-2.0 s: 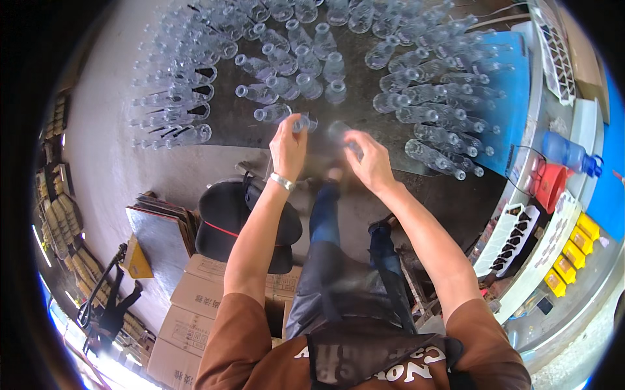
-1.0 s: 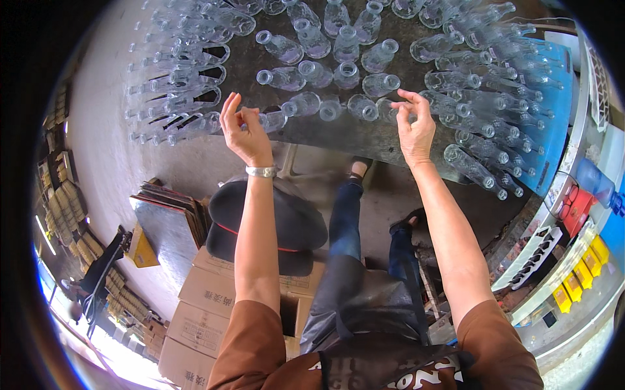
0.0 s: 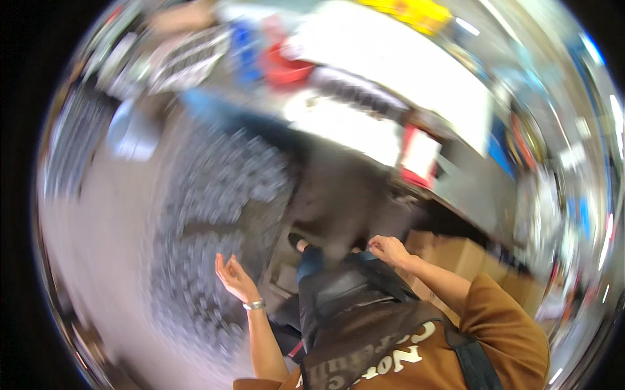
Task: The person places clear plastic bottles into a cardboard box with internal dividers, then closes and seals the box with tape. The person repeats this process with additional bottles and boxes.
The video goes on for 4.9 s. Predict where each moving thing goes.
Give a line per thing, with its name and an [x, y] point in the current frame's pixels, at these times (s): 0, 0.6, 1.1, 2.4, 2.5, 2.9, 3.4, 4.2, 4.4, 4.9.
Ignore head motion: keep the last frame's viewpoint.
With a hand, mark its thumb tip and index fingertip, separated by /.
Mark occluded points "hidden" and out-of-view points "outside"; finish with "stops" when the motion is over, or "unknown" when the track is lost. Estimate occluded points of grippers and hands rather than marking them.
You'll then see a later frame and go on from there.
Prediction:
cardboard box with dividers: hidden outside outside outside outside [372, 388] outside [494, 360] [494, 361] [506, 373]
left hand: [231, 260]/[220, 254] [473, 251]/[479, 243] [479, 288]/[484, 284] [498, 389]/[496, 382] outside/[496, 383] [444, 368]/[423, 367] [453, 364]/[434, 368] [501, 306]/[483, 307] [526, 303]/[517, 298] [566, 331]/[554, 341]
right hand: [372, 248]/[373, 243] [448, 327]/[450, 326] outside outside outside outside outside outside outside outside

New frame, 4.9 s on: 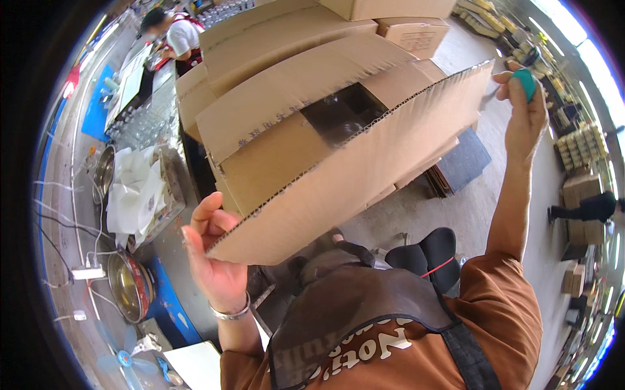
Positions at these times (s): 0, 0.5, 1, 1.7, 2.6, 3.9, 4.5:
small teal box cutter: [524, 84] [516, 125] [444, 113] hidden hidden hidden hidden
cardboard box with dividers: [332, 151] [396, 164] [367, 157] [386, 145] [367, 147] [324, 162] [324, 162]
pair of clear bottles: hidden hidden hidden hidden hidden [314, 199] [306, 189]
left hand: [177, 236]/[209, 191] [397, 314]/[356, 198] [377, 288]/[379, 257] [364, 215]/[366, 181] [352, 191]/[316, 156] [308, 221]/[309, 196] [311, 192]/[303, 180]
right hand: [515, 80]/[509, 64] [504, 118]/[500, 115] [436, 119]/[439, 110] [423, 173]/[419, 157] [391, 163]/[399, 126] [366, 156]/[370, 144] [374, 114]/[385, 109]

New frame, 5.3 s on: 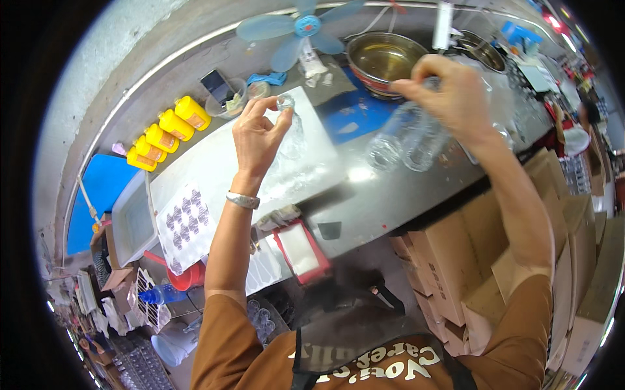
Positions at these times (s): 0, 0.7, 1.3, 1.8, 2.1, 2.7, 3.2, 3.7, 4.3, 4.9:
pair of clear bottles: [287, 141] [263, 102] [259, 99] [260, 93] stops
pair of clear bottles: [408, 135] [310, 89] [300, 94] [288, 85] stops
pair of clear bottles: hidden hidden hidden hidden hidden [531, 308] [563, 336] [440, 284] [206, 161] [226, 120]
pair of clear bottles: hidden hidden hidden hidden hidden hidden hidden [538, 331] [385, 161] [284, 104]
left hand: [291, 110]/[282, 103] [264, 67]/[258, 67] [242, 59]/[239, 62] [251, 60]/[247, 54] [514, 282]/[529, 267] [529, 316]/[538, 309] [585, 329]/[588, 314] [473, 253]/[491, 206] [196, 130]/[188, 126] [224, 93]/[214, 88]
right hand: [402, 86]/[425, 86] [274, 68]/[282, 62] [275, 51]/[291, 55] [302, 42]/[318, 32] [558, 308]/[572, 307] [533, 322]/[537, 319] [519, 338]/[536, 325] [550, 317]/[550, 316] [401, 124]/[406, 119] [263, 86]/[272, 80]

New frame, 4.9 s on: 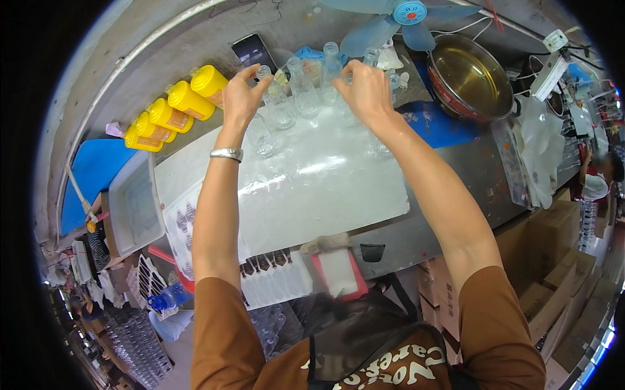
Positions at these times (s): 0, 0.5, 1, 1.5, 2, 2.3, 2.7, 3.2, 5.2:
pair of clear bottles: [267, 115] [311, 106] hidden hidden hidden hidden hidden hidden hidden
pair of clear bottles: hidden hidden hidden [498, 355] [522, 368] [519, 344] [518, 344] [540, 362] [525, 377]
pair of clear bottles: hidden hidden hidden [498, 386] outside outside [501, 386] outside hidden
left hand: [268, 76]/[251, 65] [316, 61]/[306, 49] [437, 126]/[426, 91] [502, 384]/[509, 381] outside [521, 385]/[527, 381] [517, 382]/[521, 380] outside outside
right hand: [332, 82]/[346, 75] [358, 81]/[368, 84] [507, 307]/[526, 297] [499, 389]/[504, 387] outside outside [505, 388]/[505, 389] outside unknown

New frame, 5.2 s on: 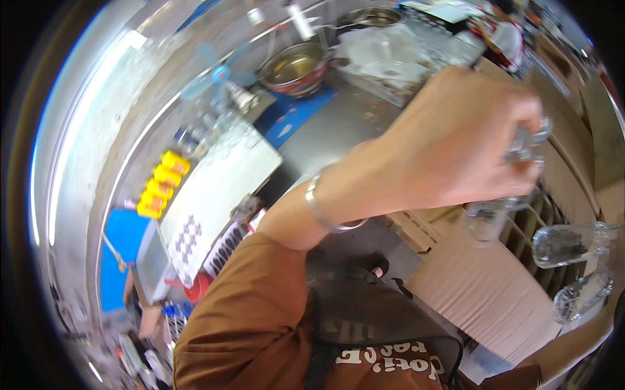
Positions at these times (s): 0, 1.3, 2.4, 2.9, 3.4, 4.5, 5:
cardboard box with dividers: [518, 249] [518, 249] [518, 249] [518, 249] [524, 237] [280, 133] [280, 133]
pair of clear bottles: [500, 190] [196, 182] [207, 162] hidden hidden hidden hidden
pair of clear bottles: hidden [202, 153] [206, 139] hidden hidden hidden hidden
pair of clear bottles: hidden hidden hidden hidden hidden [500, 150] [505, 161]
bunch of clear bottles: hidden hidden hidden hidden hidden [536, 187] [548, 201]
left hand: [510, 168]/[507, 135] [182, 164]/[178, 163] [177, 160]/[175, 160] [206, 124]/[207, 114] [499, 149]/[502, 135] [504, 160]/[509, 141] [518, 171]/[515, 161]

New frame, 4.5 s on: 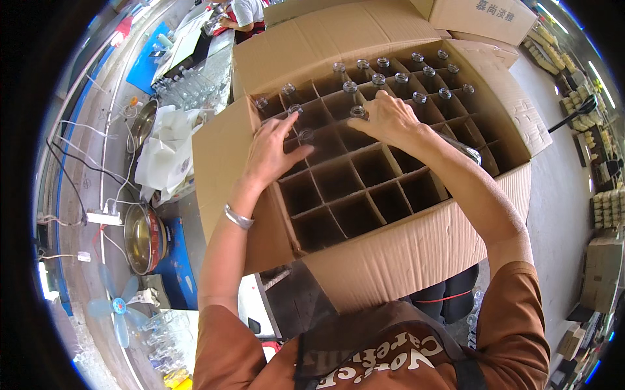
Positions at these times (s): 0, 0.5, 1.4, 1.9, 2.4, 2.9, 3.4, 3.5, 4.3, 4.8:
pair of clear bottles: [301, 129] [317, 128] [200, 379] outside [195, 387] [188, 385] outside outside hidden hidden
bunch of clear bottles: [366, 115] [391, 114] [205, 375] [197, 377] [189, 377] [189, 380] [183, 378] hidden hidden hidden
pair of clear bottles: hidden hidden hidden hidden hidden hidden hidden hidden [268, 122] [290, 104]
left hand: [308, 141]/[296, 115] [332, 130]/[322, 121] [179, 382]/[174, 382] outside [176, 386]/[178, 389] [170, 384]/[171, 384] outside outside [261, 137]/[241, 117] [310, 102]/[301, 95]
right hand: [352, 123]/[368, 113] [378, 98]/[396, 97] [191, 372]/[180, 356] [199, 386]/[194, 378] [196, 387]/[189, 380] [191, 387]/[185, 381] [178, 377]/[179, 375] [181, 378]/[179, 377] [378, 82]/[387, 57] [376, 90]/[379, 76]

